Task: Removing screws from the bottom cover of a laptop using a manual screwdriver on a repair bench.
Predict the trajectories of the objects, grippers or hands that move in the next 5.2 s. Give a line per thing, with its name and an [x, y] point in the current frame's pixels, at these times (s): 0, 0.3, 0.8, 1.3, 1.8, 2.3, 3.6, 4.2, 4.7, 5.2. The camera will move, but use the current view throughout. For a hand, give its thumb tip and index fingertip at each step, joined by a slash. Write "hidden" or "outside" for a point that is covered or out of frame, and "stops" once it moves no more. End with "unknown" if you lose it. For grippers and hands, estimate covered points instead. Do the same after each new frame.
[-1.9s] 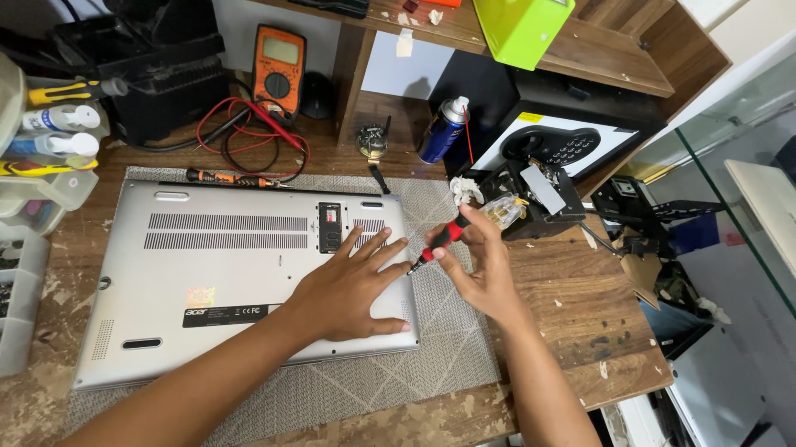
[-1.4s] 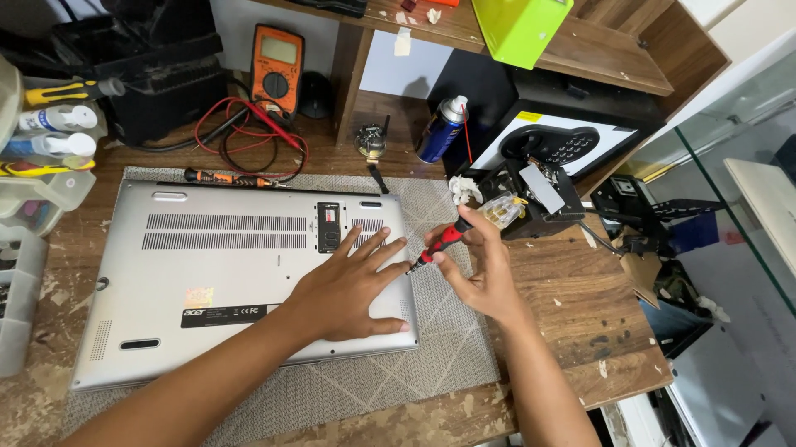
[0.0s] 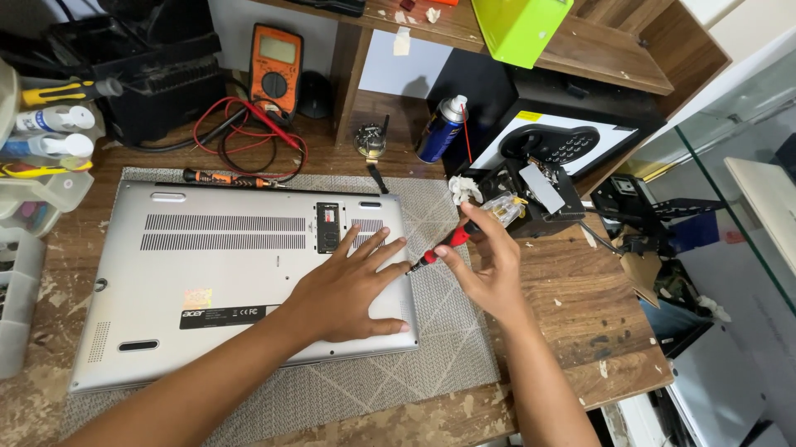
red and black screwdriver: [444, 245] [443, 239] [441, 240] [441, 241] [438, 239] [440, 239] [446, 236] [456, 229] [438, 237] [436, 235]
left hand: [407, 331]/[410, 270] [404, 327]/[407, 269] [404, 328]/[407, 270] [405, 327]/[407, 270] [407, 327]/[408, 269] [406, 327]/[407, 269] [409, 300]/[406, 244] [390, 270]/[392, 268] [272, 180]/[274, 172] [264, 181]/[269, 176]
right hand: [443, 248]/[465, 204] [444, 243]/[467, 200] [446, 244]/[464, 205] [440, 250]/[466, 205] [437, 256]/[465, 209] [437, 253]/[468, 202] [443, 243]/[483, 193] [456, 230]/[512, 190] [444, 236]/[492, 200] [443, 235]/[486, 202]

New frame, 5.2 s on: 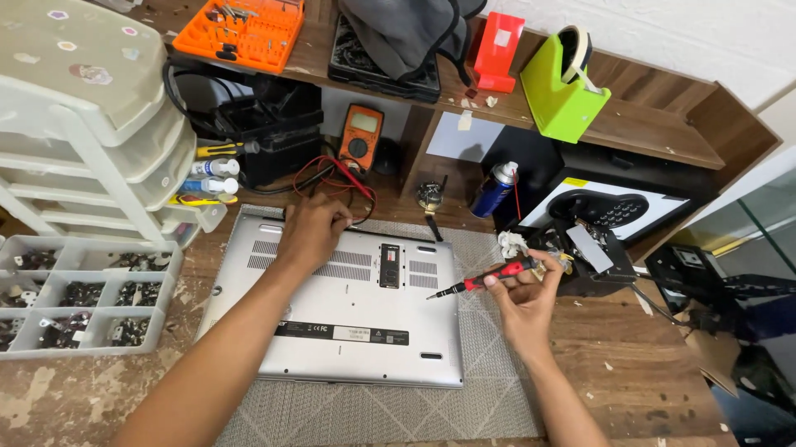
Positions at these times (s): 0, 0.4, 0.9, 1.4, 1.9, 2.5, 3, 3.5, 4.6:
silver Acer laptop: [336, 296] [336, 296] [336, 296] [336, 296] [336, 296] [336, 296] [315, 292] [333, 299] [427, 307]
red and black screwdriver: [485, 278] [489, 277] [492, 284] [492, 295] [484, 289] [484, 289] [484, 289] hidden hidden
left hand: [343, 221]/[347, 218] [348, 213]/[345, 216] [369, 226]/[364, 229] [379, 251]/[382, 247] [388, 254]/[389, 237] [408, 245]/[391, 227] [414, 239]/[401, 220] [441, 259]/[429, 239] [510, 226]/[427, 213]
right hand: [492, 280]/[533, 253] [501, 273]/[534, 242] [481, 276]/[492, 255] [481, 292]/[486, 276] [438, 315]/[438, 284] [415, 400]/[396, 294] [402, 402]/[466, 287] [418, 393]/[487, 326] [501, 418]/[499, 382]

